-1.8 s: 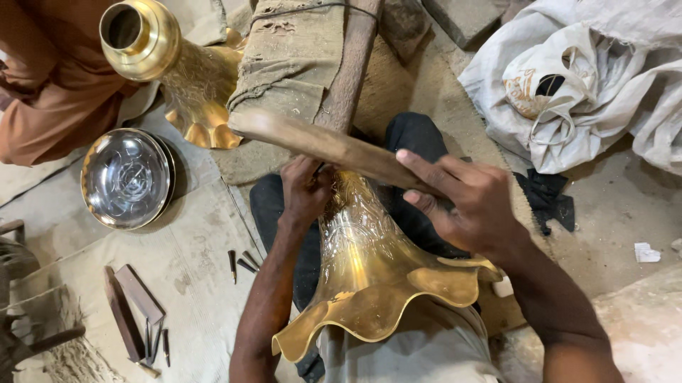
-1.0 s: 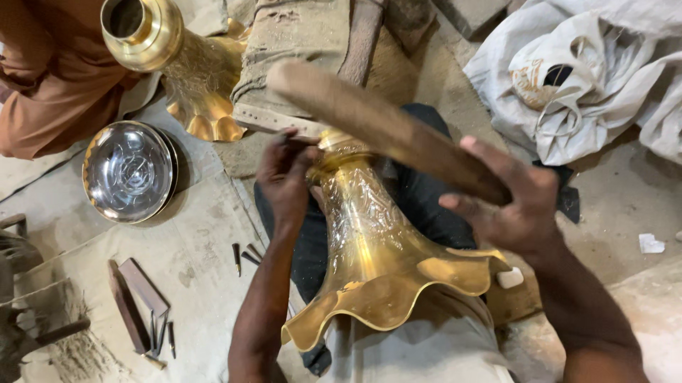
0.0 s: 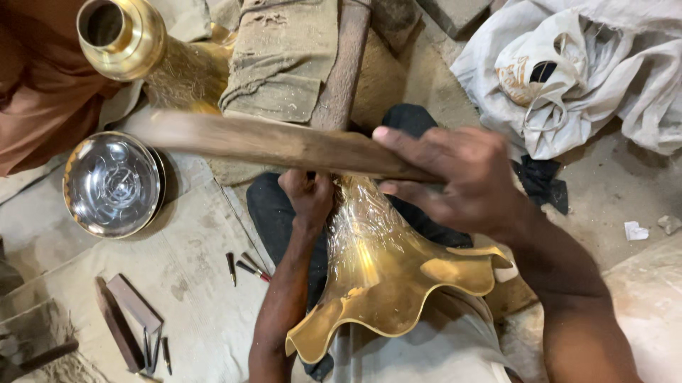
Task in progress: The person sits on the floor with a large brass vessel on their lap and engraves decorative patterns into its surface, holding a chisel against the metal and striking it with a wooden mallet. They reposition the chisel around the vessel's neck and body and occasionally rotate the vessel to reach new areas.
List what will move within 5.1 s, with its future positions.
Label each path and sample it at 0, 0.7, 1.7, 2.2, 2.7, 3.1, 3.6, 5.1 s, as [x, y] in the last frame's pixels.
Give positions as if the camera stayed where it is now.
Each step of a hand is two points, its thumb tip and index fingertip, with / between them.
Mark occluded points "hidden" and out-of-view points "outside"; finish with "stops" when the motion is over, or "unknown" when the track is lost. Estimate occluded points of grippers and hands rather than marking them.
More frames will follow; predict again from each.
long wooden mallet stick: [293, 147] [337, 152] [343, 139] [358, 152] [368, 151] [441, 66] [326, 115] [311, 131]
small steel engraving chisel: [311, 177] [314, 170] [314, 165] [318, 164] [314, 164] [290, 150] [313, 156] [319, 161]
left hand: [320, 159]/[320, 151] [323, 157]/[323, 145] [318, 160]/[322, 140] [318, 163]/[327, 137] [321, 155]/[320, 148] [307, 156]/[289, 146] [332, 153]/[321, 147] [335, 151]/[325, 139]
right hand: [378, 191]/[375, 136] [388, 193]/[384, 140] [409, 191]/[409, 138] [411, 192]/[408, 142] [421, 194]/[426, 144] [417, 147]/[438, 132] [387, 89]/[395, 70] [374, 79]/[369, 67]

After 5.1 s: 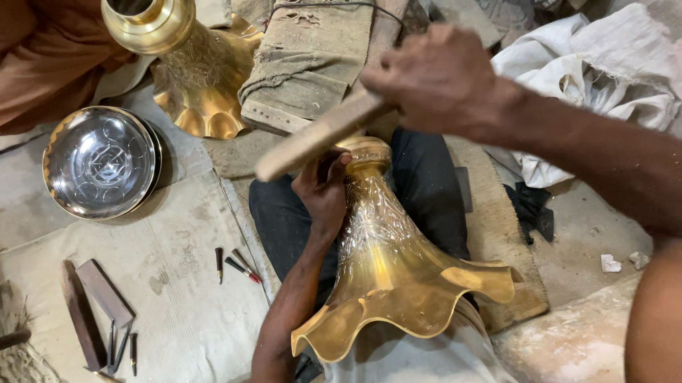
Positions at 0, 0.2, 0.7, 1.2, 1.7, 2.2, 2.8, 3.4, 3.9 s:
long wooden mallet stick: [325, 133] [302, 120] [277, 79] [295, 101] [313, 126] [335, 129] [335, 119] [353, 147] [367, 106]
small steel engraving chisel: [326, 164] [325, 155] [326, 154] [327, 153] [328, 154] [328, 165] [330, 154] [324, 180] [313, 148]
left hand: [344, 156]/[336, 143] [342, 156]/[334, 142] [344, 155]/[334, 140] [342, 155]/[334, 139] [343, 154]/[336, 141] [343, 156]/[337, 141] [342, 156]/[339, 142] [325, 174]/[334, 151] [330, 154]/[316, 138]
right hand: [394, 91]/[391, 78] [387, 90]/[379, 77] [383, 95]/[384, 85] [391, 96]/[380, 76] [395, 99]/[399, 87] [406, 96]/[408, 88] [412, 105]/[416, 93] [423, 124]/[433, 117] [417, 162]/[424, 116]

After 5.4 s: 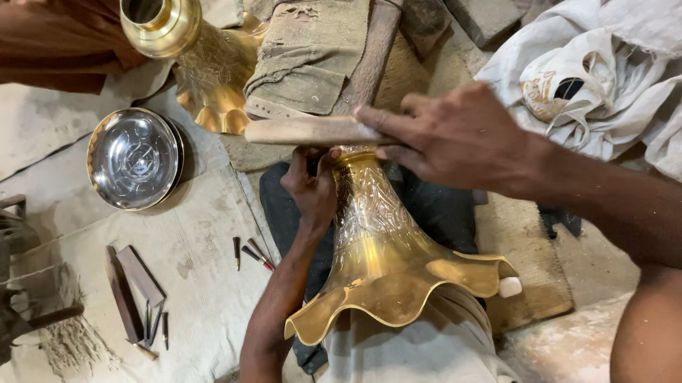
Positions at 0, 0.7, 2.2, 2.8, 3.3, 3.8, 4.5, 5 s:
long wooden mallet stick: [325, 132] [278, 115] [333, 141] [369, 83] [297, 103] [303, 111] [314, 95] [314, 83]
small steel engraving chisel: [314, 157] [314, 156] [314, 163] [309, 140] [319, 149] [329, 143] [340, 139] [346, 136]
left hand: [329, 150]/[322, 139] [328, 150]/[322, 142] [320, 154]/[327, 140] [321, 152]/[311, 139] [340, 147]/[329, 140] [348, 146]/[335, 136] [358, 141]/[345, 133] [365, 140]/[352, 132]
right hand: [382, 157]/[365, 111] [377, 171]/[361, 108] [394, 181]/[381, 133] [410, 159]/[420, 108] [383, 88]/[373, 74] [379, 83]/[362, 61] [393, 69]/[385, 56] [400, 66]/[393, 57]

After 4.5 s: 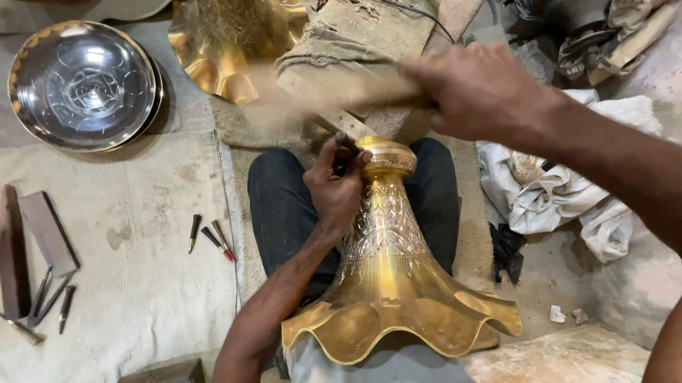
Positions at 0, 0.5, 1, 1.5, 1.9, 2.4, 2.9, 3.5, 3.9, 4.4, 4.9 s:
engraved brass vessel with wavy rim: [388, 266] [388, 266] [388, 266] [388, 266] [388, 266] [388, 266] [388, 266] [388, 266] [388, 266] [401, 257] [411, 259]
long wooden mallet stick: [341, 94] [345, 82] [347, 97] [347, 55] [371, 125] [355, 116] [381, 74] [385, 158] [537, 214] [590, 249] [507, 252]
small steel engraving chisel: [347, 145] [353, 144] [358, 148] [359, 147] [357, 161] [359, 151] [359, 154] [352, 189] [238, 239] [260, 247] [238, 244]
left hand: [365, 153]/[355, 140] [371, 153]/[362, 141] [375, 154]/[363, 142] [374, 154]/[364, 141] [376, 156]/[367, 146] [373, 157]/[364, 141] [373, 160]/[363, 148] [353, 175]/[362, 164] [254, 245]/[255, 239] [263, 260]/[278, 260] [253, 263]/[265, 256]
right hand: [427, 98]/[423, 83] [435, 97]/[430, 87] [438, 100]/[435, 87] [434, 92]/[433, 83] [452, 100]/[452, 91] [443, 101]/[443, 90] [445, 109]/[445, 99] [459, 147]/[467, 133] [517, 296]/[497, 263] [560, 257]/[534, 260] [499, 260]/[470, 260]

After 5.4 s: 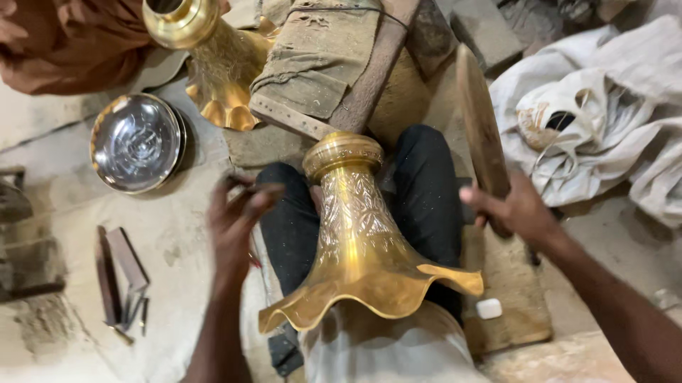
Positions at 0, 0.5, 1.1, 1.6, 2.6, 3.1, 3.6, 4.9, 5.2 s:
long wooden mallet stick: [482, 136] [385, 119] [319, 129] [325, 131] [339, 132] [346, 138] [367, 148] [303, 145] [281, 138]
small steel engraving chisel: [241, 186] [328, 155] [325, 163] [326, 164] [328, 161] [327, 166] [321, 173] stops
left hand: [264, 199]/[257, 187] [346, 159]/[341, 143] [330, 163]/[335, 149] [333, 163]/[335, 146] [335, 158]/[338, 139] [335, 160]/[340, 144] [326, 168]/[339, 153] [330, 161]/[325, 150] [332, 160]/[329, 147]
right hand: [467, 197]/[476, 197] [441, 145]/[456, 133] [408, 127]/[404, 116] [405, 119]/[407, 112] [419, 119]/[422, 112] [431, 133]/[429, 126] [446, 152]/[445, 131] [387, 189]/[373, 132] [373, 187]/[352, 131]

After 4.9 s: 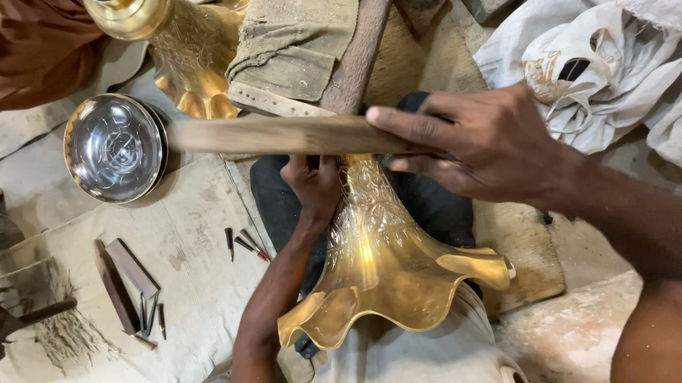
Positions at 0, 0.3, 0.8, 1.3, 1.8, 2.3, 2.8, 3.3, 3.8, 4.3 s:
long wooden mallet stick: [298, 136] [273, 133] [320, 129] [328, 131] [287, 130] [223, 119] [277, 128] [315, 133] [327, 127] [329, 142]
left hand: [326, 143]/[320, 133] [329, 142]/[324, 129] [334, 142]/[329, 131] [337, 142]/[333, 127] [332, 143]/[330, 134] [331, 141]/[332, 135] [326, 145]/[325, 129] [328, 144]/[327, 134] [325, 146]/[323, 132] [323, 146]/[326, 123]
right hand: [395, 173]/[373, 114] [380, 173]/[350, 114] [385, 166]/[361, 114] [384, 169]/[359, 114] [383, 171]/[362, 117] [376, 180]/[364, 124] [376, 180]/[364, 120] [383, 181]/[370, 125] [385, 178]/[376, 124] [395, 187]/[387, 137]

